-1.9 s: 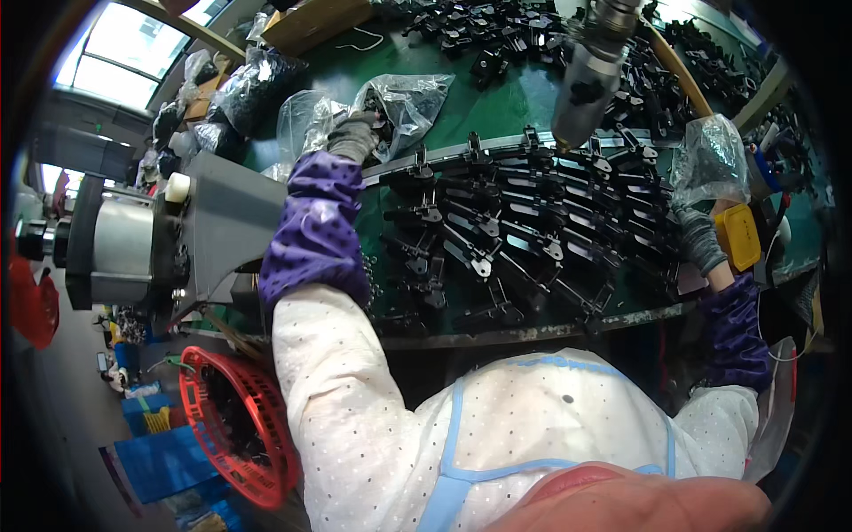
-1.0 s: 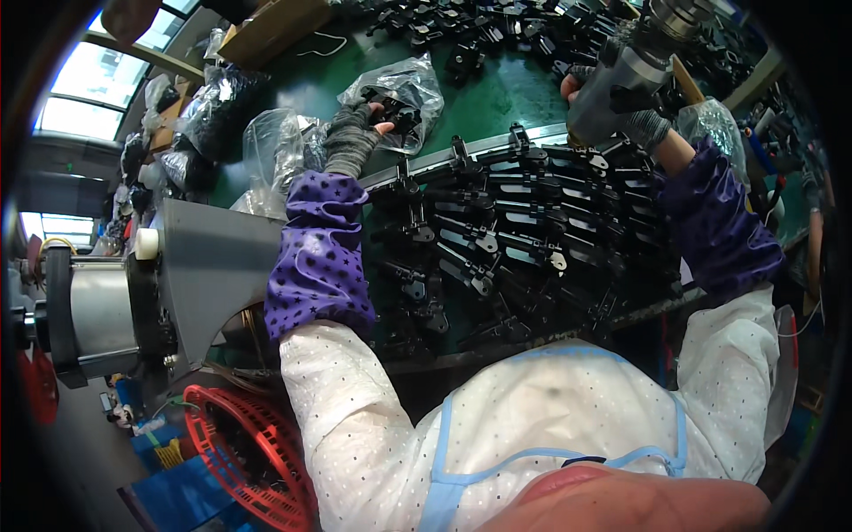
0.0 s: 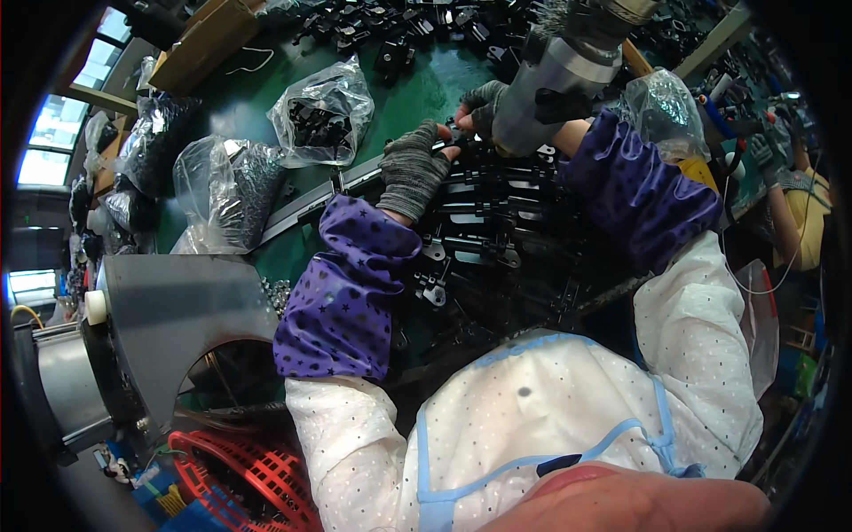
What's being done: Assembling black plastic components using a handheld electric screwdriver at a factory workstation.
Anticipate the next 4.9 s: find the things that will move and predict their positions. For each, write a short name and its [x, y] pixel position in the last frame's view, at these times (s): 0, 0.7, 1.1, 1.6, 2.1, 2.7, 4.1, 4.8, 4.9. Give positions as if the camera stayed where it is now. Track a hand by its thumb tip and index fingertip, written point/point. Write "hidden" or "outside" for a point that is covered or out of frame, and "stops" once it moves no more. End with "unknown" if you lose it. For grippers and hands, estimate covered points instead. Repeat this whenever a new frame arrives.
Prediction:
silver electric screwdriver: [552, 86] [568, 68] [481, 42] [479, 46] [426, 50] [538, 51] [538, 51] [489, 53] [493, 67]
left hand: [455, 152]/[445, 133] [461, 149]/[444, 136] [468, 145]/[455, 136] [462, 146]/[449, 137] [463, 147]/[448, 137] [281, 190]/[274, 170] [474, 177]/[466, 161] stops
right hand: [463, 116]/[460, 119] [566, 63]/[538, 33] [461, 52]/[455, 24] [458, 56]/[453, 25] [422, 59]/[410, 53] [583, 92]/[587, 57] [480, 165]/[478, 158] [450, 71]/[453, 30] [463, 78]/[459, 60]

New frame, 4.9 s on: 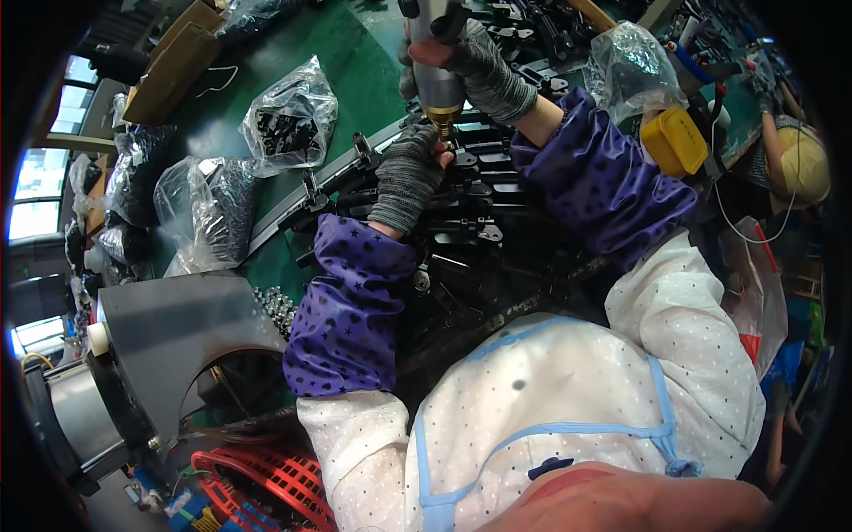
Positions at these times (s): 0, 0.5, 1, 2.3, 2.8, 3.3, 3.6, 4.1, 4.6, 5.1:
silver electric screwdriver: [437, 47] [449, 51] [447, 54] [506, 44] stops
left hand: [449, 158]/[437, 147] [448, 159]/[437, 147] [446, 159]/[436, 151] [431, 147]/[419, 143] [275, 160]/[267, 159] [284, 153]/[280, 148] [289, 170]/[281, 151] [452, 177]/[448, 168] [459, 192]/[451, 176] [463, 189]/[451, 178]
right hand: [406, 63]/[403, 46] [427, 55]/[417, 39] [425, 61]/[416, 39] [634, 158]/[627, 145] [625, 160]/[619, 152] [630, 153]/[625, 151] [628, 146]/[623, 140] [610, 126]/[611, 115] [485, 168]/[482, 168] [469, 146]/[459, 116]

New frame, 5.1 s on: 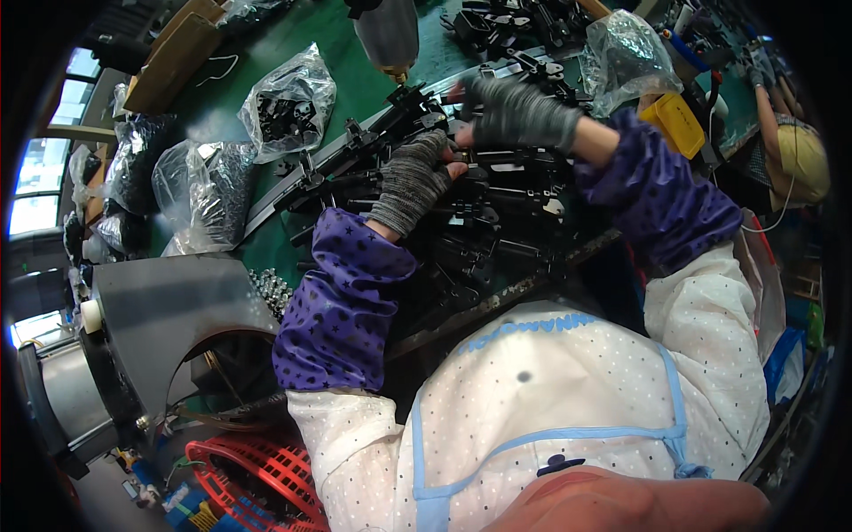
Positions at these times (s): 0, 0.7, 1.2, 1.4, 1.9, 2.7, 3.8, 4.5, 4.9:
silver electric screwdriver: [383, 20] [468, 59] [476, 58] [474, 57] [474, 59] [483, 62] [436, 62] [460, 24] [440, 65]
left hand: [458, 169]/[446, 159] [459, 169]/[451, 158] [461, 170]/[452, 158] [460, 170]/[451, 157] [461, 169]/[452, 155] [462, 169]/[453, 157] [460, 160]/[449, 149] [453, 34]/[435, 16] [457, 161]/[448, 145]
right hand: [463, 125]/[453, 96] [456, 56]/[439, 36] [471, 53]/[446, 40] [474, 54]/[444, 39] [471, 53]/[443, 39] [477, 55]/[452, 42] [420, 78]/[403, 57] [405, 62]/[388, 30] [416, 70]/[404, 24]

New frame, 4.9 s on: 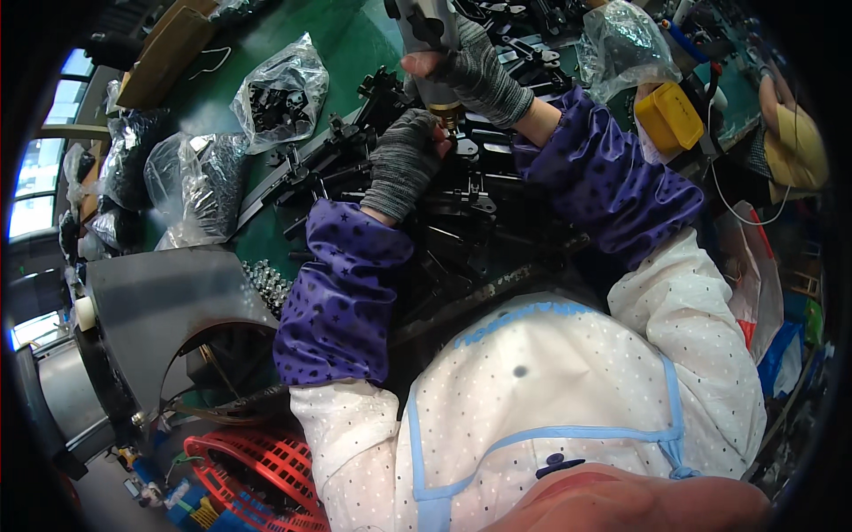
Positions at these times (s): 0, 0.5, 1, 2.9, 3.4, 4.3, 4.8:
silver electric screwdriver: [433, 51] [428, 26] [425, 34] [511, 7] outside stops
left hand: [450, 147]/[441, 131] [426, 64]/[394, 58] [423, 108]/[412, 88] [265, 139]/[258, 136] [260, 175]/[264, 161] [457, 198]/[458, 181] [467, 206]/[457, 190]
right hand: [406, 53]/[394, 7] [402, 67]/[398, 38] [395, 62]/[389, 27] [513, 60]/[498, 12] [626, 128]/[624, 114] [547, 143]/[540, 137] [475, 195]/[471, 194]

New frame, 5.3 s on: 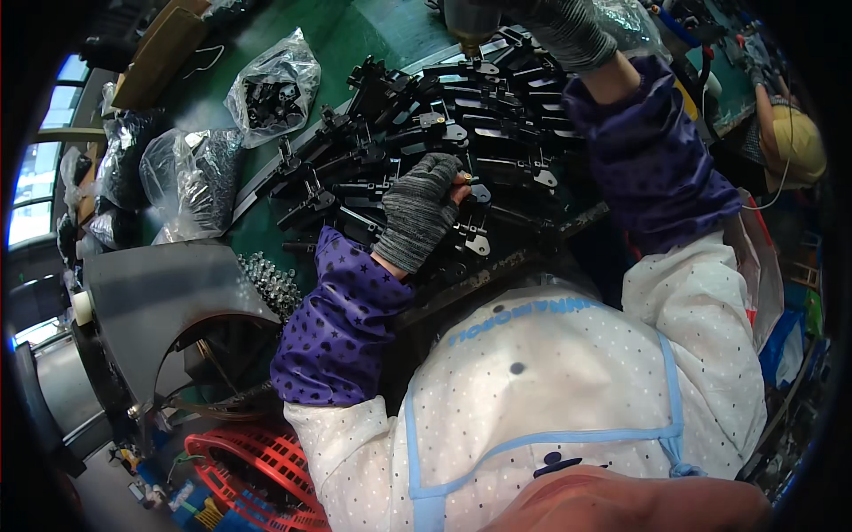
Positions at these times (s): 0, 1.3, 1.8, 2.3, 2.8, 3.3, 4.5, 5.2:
silver electric screwdriver: [473, 13] [460, 85] [500, 81] outside stops
small black clip: hidden hidden hidden hidden [403, 194] [471, 225] [468, 229] [462, 226]
left hand: [467, 189]/[461, 173] [465, 190]/[458, 168] [456, 201]/[459, 175] [290, 107]/[281, 105] [406, 197]/[405, 185] [460, 237]/[461, 223] [471, 241]/[472, 213] [467, 237]/[457, 222]
right hand: outside [432, 121]/[427, 92] [456, 119]/[440, 77] [640, 109]/[635, 86] [627, 116]/[622, 111] [491, 220]/[485, 219] [482, 235]/[474, 220] [631, 142]/[630, 132]

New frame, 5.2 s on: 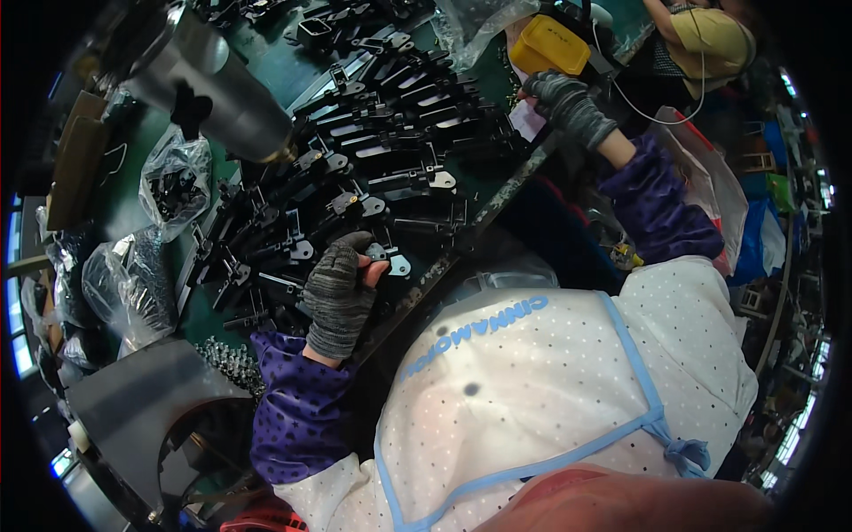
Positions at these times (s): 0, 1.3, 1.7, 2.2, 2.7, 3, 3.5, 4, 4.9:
silver electric screwdriver: [206, 93] hidden [361, 103] [402, 145] [386, 155] [372, 147] [376, 23] stops
small black clip: [374, 253] [380, 250] [382, 249] [384, 248] [384, 249] [385, 250] [355, 190] [355, 190] hidden
black hinge assembly: [304, 176] [304, 176] [304, 176] [304, 176] [304, 176] [304, 176] [304, 176] [321, 155] hidden
black hinge assembly: [333, 215] [333, 215] [333, 215] [333, 215] [333, 215] [333, 215] [333, 215] [333, 215] [227, 124]
left hand: [384, 262]/[368, 251] [387, 261]/[373, 238] [388, 258]/[372, 235] [392, 262]/[375, 248] [393, 261]/[376, 250] [392, 260]/[375, 246] [387, 286]/[379, 230] [382, 258]/[385, 206] [387, 240]/[397, 190]
right hand: [528, 102]/[524, 92] [315, 90]/[308, 43] [331, 161]/[266, 119] [361, 224]/[313, 161] [340, 244]/[317, 185] [326, 251]/[282, 182] [257, 153]/[233, 148] [290, 105]/[284, 101] [262, 133]/[252, 116]

